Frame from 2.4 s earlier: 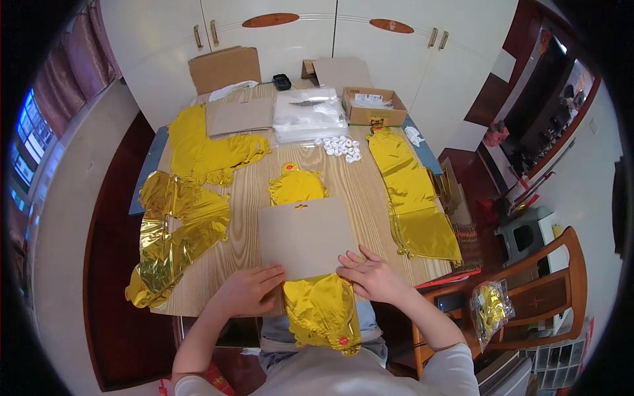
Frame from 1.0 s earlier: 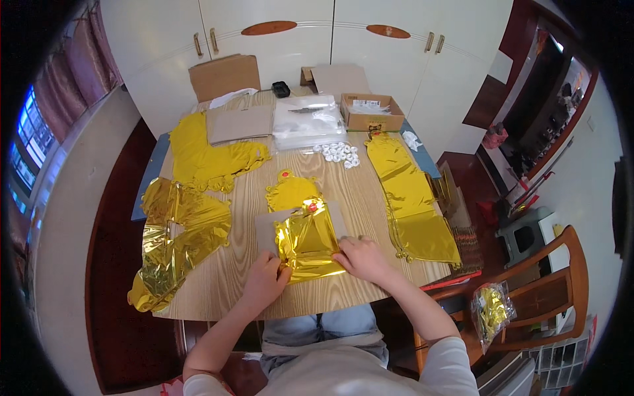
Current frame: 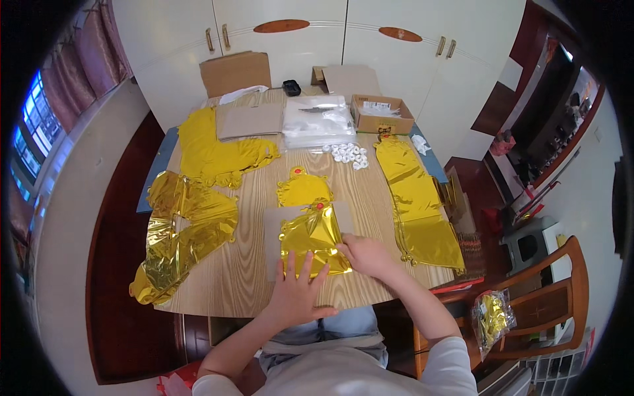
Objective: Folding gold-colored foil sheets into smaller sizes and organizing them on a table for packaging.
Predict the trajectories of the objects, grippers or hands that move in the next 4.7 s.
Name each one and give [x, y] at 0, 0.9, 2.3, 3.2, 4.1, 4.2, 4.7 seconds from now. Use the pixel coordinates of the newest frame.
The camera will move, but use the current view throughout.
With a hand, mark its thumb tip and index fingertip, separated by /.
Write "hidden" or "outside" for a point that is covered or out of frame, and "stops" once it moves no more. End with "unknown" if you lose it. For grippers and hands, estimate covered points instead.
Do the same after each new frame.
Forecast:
printed cardboard backing card: [310, 241] [310, 241] [310, 241] [310, 241] [309, 255] [309, 254] [346, 178]
right hand: [339, 249]/[348, 246] [339, 252]/[344, 244] [328, 256]/[328, 230] [324, 222]/[331, 208] [328, 220]/[336, 214] [329, 221]/[336, 220] [391, 163]/[390, 163]

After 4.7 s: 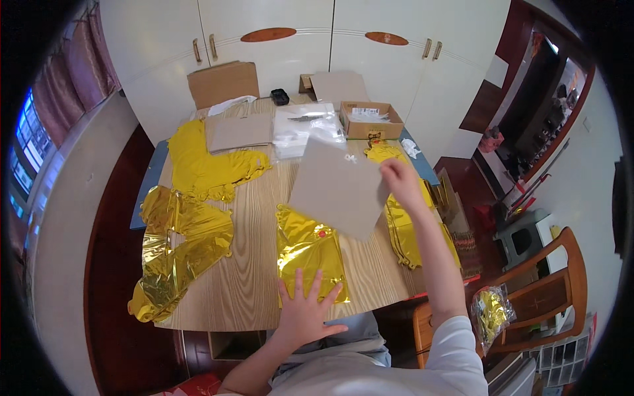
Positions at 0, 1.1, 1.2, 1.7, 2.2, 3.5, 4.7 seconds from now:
gold foil balloon sheet: [310, 252] [306, 226] [306, 226] [305, 226] [296, 223] [305, 223] [304, 222]
printed cardboard backing card: [339, 188] [317, 289] [317, 289] [319, 289] [317, 289] [313, 285] [311, 279]
left hand: [347, 329]/[339, 286] [306, 312]/[299, 284] [317, 312]/[310, 281] [323, 314]/[314, 281] [325, 315]/[314, 282] [319, 311]/[312, 281] [331, 310]/[324, 276]
right hand: [382, 169]/[380, 169] [358, 327]/[350, 321] [357, 328]/[350, 321] [331, 262]/[328, 253] [296, 238]/[300, 234] [330, 249]/[325, 245] [321, 239]/[322, 220]

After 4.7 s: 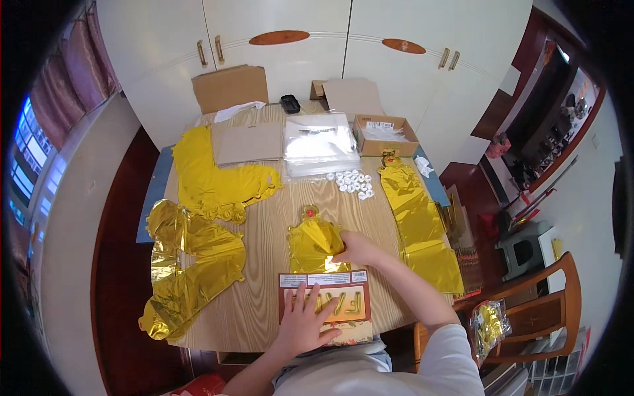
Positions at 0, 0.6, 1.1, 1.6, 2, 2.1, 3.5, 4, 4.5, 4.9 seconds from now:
gold foil balloon sheet: [317, 246] [302, 253] [310, 262] [315, 264] [314, 263] [314, 263] [320, 310] [318, 312] [328, 309] [325, 313]
printed cardboard backing card: [325, 308] [321, 313] [324, 319] stops
left hand: [340, 332]/[335, 300] [340, 333]/[330, 304] [342, 342]/[335, 312] [342, 343]/[337, 315] [340, 343]/[336, 315] [340, 343]/[336, 315] [342, 342]/[332, 307] [286, 317]/[283, 296] [330, 326]/[323, 288] [331, 328]/[325, 289]
right hand: [333, 262]/[334, 241] [322, 267]/[326, 252] [331, 275]/[335, 263] [333, 272]/[335, 265] [331, 271]/[332, 265] [331, 271]/[332, 265] [348, 318]/[339, 311] [347, 317]/[340, 314] [343, 326]/[336, 310] [334, 308]/[331, 286]

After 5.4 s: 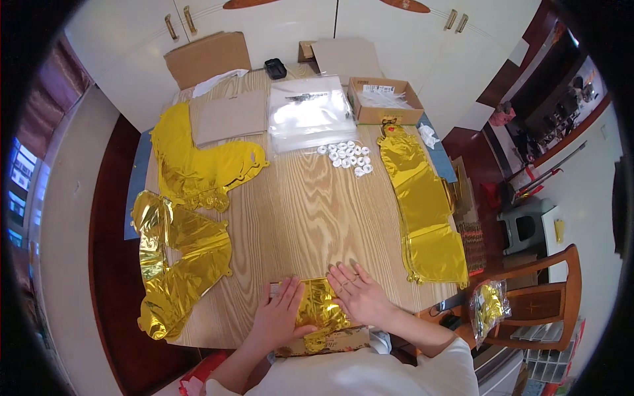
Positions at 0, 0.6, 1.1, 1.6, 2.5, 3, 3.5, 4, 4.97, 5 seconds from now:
left hand: [316, 328]/[298, 285] [312, 304]/[313, 273] [318, 312]/[323, 281] [313, 314]/[318, 286] [320, 299]/[336, 280] [321, 297]/[335, 279] [320, 295]/[335, 278] [320, 296]/[334, 278] [323, 303]/[337, 282] [323, 304]/[337, 283]
right hand: [336, 300]/[332, 275] [343, 297]/[340, 272] [338, 302]/[337, 279] [332, 316]/[338, 282] [317, 335]/[325, 303] [319, 318]/[326, 308] [325, 318]/[325, 315] [324, 322]/[319, 314] [329, 351]/[327, 330] [329, 350]/[327, 330]

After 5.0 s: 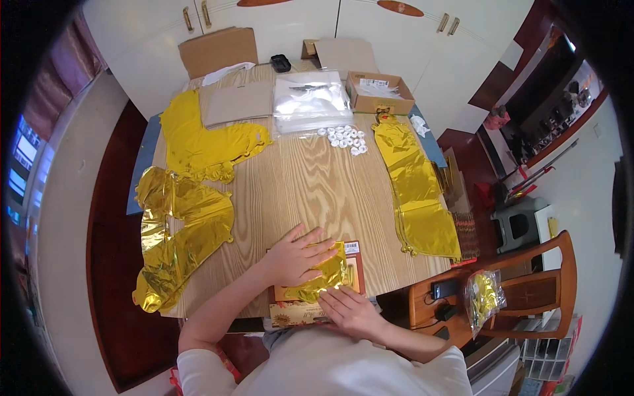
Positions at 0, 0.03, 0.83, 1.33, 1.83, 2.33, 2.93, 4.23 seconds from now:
printed cardboard backing card: [317, 284] [317, 284] [315, 282] [316, 283] [316, 283] [316, 283] [316, 283] [416, 297]
left hand: [320, 273]/[334, 252] [320, 274]/[335, 253] [321, 290]/[338, 281] [322, 308]/[330, 272] [332, 337]/[321, 287] [325, 282]/[312, 248] [304, 275]/[286, 246] [325, 278]/[329, 249]
right hand: [326, 323]/[324, 300] [326, 323]/[324, 300] [337, 264]/[328, 242] [335, 262]/[327, 240] [326, 278]/[328, 243] [325, 284]/[327, 242] [324, 289]/[326, 244] [460, 300]/[462, 297]

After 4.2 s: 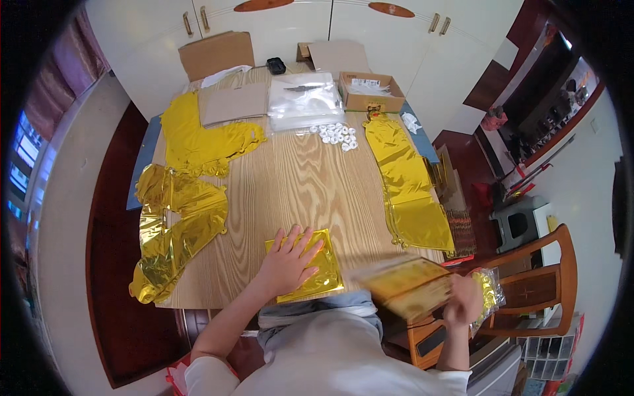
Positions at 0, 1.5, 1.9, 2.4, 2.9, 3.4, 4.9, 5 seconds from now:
gold foil balloon sheet: [307, 265] [296, 240] [294, 244] [296, 248] [298, 247] [292, 246] [282, 286] [276, 287]
printed cardboard backing card: [406, 286] [313, 246] [305, 248] [301, 248] [300, 247] [299, 249] [292, 283] [286, 283]
left hand: [315, 270]/[319, 241] [275, 234]/[288, 234] [275, 240]/[282, 237] [300, 258]/[292, 228] [300, 276]/[285, 224] [274, 286]/[253, 245] [280, 311]/[279, 301] [275, 310]/[274, 298]
right hand: [452, 289]/[453, 286] [341, 247]/[338, 232] [308, 244]/[304, 214] [306, 258]/[303, 217] [311, 270]/[304, 217] [313, 277]/[302, 220] [288, 236]/[267, 200] [281, 190]/[272, 163]

